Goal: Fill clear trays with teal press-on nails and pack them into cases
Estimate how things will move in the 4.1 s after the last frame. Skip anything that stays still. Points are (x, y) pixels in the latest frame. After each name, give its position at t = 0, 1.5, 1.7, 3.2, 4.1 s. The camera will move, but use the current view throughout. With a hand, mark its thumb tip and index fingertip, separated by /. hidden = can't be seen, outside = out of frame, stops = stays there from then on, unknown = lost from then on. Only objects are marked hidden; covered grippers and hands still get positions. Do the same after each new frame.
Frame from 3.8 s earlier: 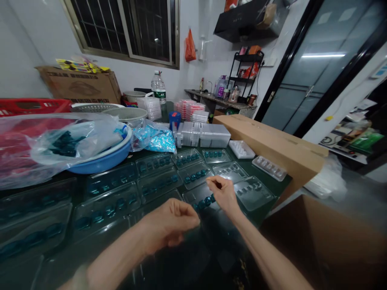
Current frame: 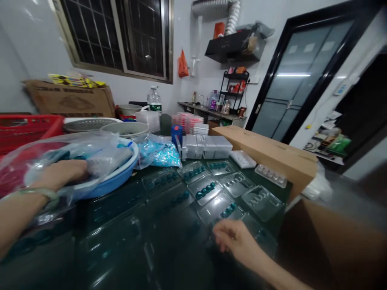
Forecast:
handful of teal press-on nails: hidden hidden (8, 207) (176, 225) (170, 256)
teal press-on nail: hidden hidden hidden (190, 219) (191, 245)
right hand: (216, 231)/(214, 237) (219, 186)/(219, 181) (219, 186)/(220, 182) (196, 225)/(188, 221) (197, 237)/(199, 235)

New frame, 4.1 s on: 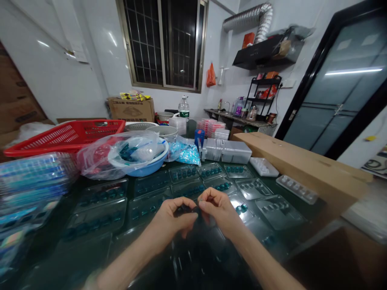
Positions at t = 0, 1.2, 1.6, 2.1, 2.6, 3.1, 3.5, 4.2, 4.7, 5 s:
handful of teal press-on nails: (183, 211) (137, 209) hidden hidden hidden hidden hidden hidden hidden hidden
teal press-on nail: hidden hidden hidden hidden (190, 218) (193, 215) (196, 214) (198, 222) (195, 217) (185, 215)
left hand: (197, 214)/(197, 209) (147, 192)/(144, 198) (159, 194)/(156, 200) (180, 209)/(183, 210) (188, 217)/(189, 218) (191, 209)/(189, 214) (195, 211)/(196, 213) (197, 213)/(194, 223) (194, 212)/(190, 220) (184, 210)/(180, 220)
right hand: (201, 204)/(203, 205) (171, 122)/(168, 116) (163, 206)/(156, 201) (182, 218)/(181, 215) (189, 226)/(190, 218) (191, 222)/(194, 219) (201, 215)/(203, 221) (203, 218)/(206, 229) (198, 219)/(198, 220) (193, 217)/(190, 221)

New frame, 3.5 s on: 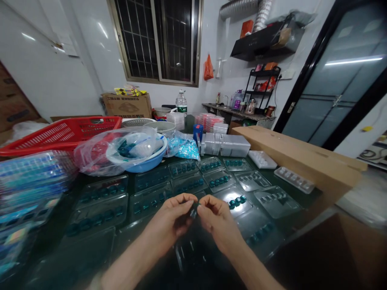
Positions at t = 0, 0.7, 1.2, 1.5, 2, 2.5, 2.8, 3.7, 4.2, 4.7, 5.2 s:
handful of teal press-on nails: hidden hidden hidden hidden (147, 223) (139, 209) (135, 203) (213, 197) (212, 195) (211, 193) (211, 192)
teal press-on nail: (196, 205) (198, 213) (195, 209) (185, 208) hidden hidden hidden hidden hidden hidden hidden
left hand: (194, 203)/(196, 205) (197, 205)/(193, 215) (193, 204)/(190, 212) (184, 203)/(180, 212) (157, 200)/(155, 210) (141, 184)/(142, 194) (144, 184)/(143, 191) (220, 185)/(218, 187) unknown
right hand: (201, 207)/(203, 213) (203, 209)/(206, 220) (198, 211)/(198, 212) (192, 209)/(190, 213) (190, 176)/(191, 179) (154, 105)/(156, 104) (163, 138)/(160, 139) (246, 170)/(244, 168) (245, 155)/(245, 154) (242, 158)/(242, 157) (234, 165)/(232, 160)

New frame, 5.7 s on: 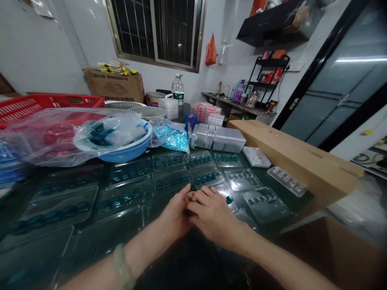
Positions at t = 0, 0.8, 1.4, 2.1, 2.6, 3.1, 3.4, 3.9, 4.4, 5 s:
handful of teal press-on nails: (190, 198) (187, 209) (209, 205) (198, 196) (198, 195) (188, 193) (185, 203) (189, 205) (193, 199) (196, 193)
teal press-on nail: hidden (204, 199) (224, 184) (231, 173) stops
teal press-on nail: hidden hidden hidden hidden hidden hidden hidden (198, 208) (211, 204) (241, 168)
right hand: (192, 216)/(190, 211) (208, 198)/(203, 196) (228, 184)/(225, 181) (234, 174)/(230, 172) (229, 175)/(229, 171) (201, 204)/(200, 196) (203, 210)/(201, 203) (205, 213)/(201, 207) (214, 209)/(214, 203) (240, 166)/(240, 166)

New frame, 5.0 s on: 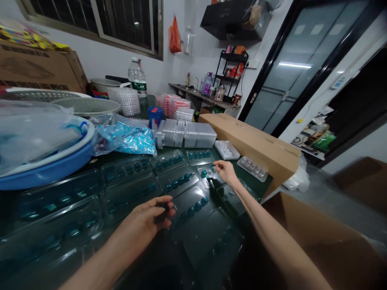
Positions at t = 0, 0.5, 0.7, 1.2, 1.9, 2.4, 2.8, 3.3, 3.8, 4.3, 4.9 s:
handful of teal press-on nails: (162, 213) (160, 216) (159, 220) (162, 217) (165, 250) (164, 245) (164, 239) (157, 241) (166, 230) hidden hidden
teal press-on nail: (214, 167) (209, 171) stops
teal press-on nail: hidden hidden hidden hidden hidden hidden hidden (176, 226) (184, 224) (216, 182) (214, 170)
left hand: (168, 208)/(173, 199) (166, 211)/(171, 203) (167, 212)/(171, 206) (164, 228)/(172, 204) (173, 242)/(180, 232) (170, 257)/(186, 232) (167, 245)/(178, 224) (174, 236)/(180, 232) (186, 227)/(186, 224) (196, 214)/(195, 204) (182, 202)/(181, 205)
right hand: (213, 165)/(213, 165) (212, 170)/(209, 169) (209, 171)/(210, 170) (205, 174)/(204, 165) (182, 230)/(179, 238) (178, 242)/(174, 243) (181, 228)/(178, 235) (183, 231)/(180, 236) (191, 234)/(188, 225) (218, 186)/(217, 183) (215, 170)/(216, 167)

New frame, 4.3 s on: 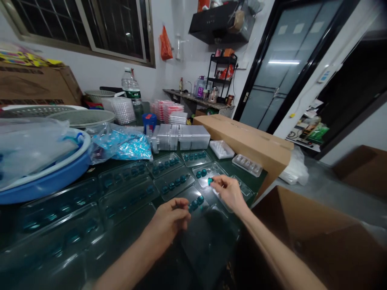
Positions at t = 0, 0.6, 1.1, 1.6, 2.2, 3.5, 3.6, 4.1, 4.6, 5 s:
handful of teal press-on nails: hidden hidden (173, 207) (171, 224) hidden hidden hidden hidden (180, 201) (180, 205)
teal press-on nail: (210, 181) (210, 170) stops
teal press-on nail: hidden hidden hidden (179, 223) (180, 225) (217, 164) (215, 164) (213, 168) (212, 169) (216, 169)
left hand: (189, 212)/(189, 202) (176, 201)/(176, 205) (181, 211)/(182, 201) (187, 230)/(183, 216) (179, 231)/(180, 223) (189, 205)/(189, 201) (186, 202)/(187, 200) (184, 199)/(186, 199) (184, 208)/(188, 195) (186, 208)/(190, 199)
right hand: (211, 184)/(210, 182) (210, 170)/(211, 167) (207, 170)/(208, 167) (183, 225)/(184, 225) (183, 228)/(182, 232) (217, 164)/(217, 163) (214, 165)/(214, 163) (212, 168)/(211, 165) (214, 171)/(212, 167) (196, 197)/(189, 188)

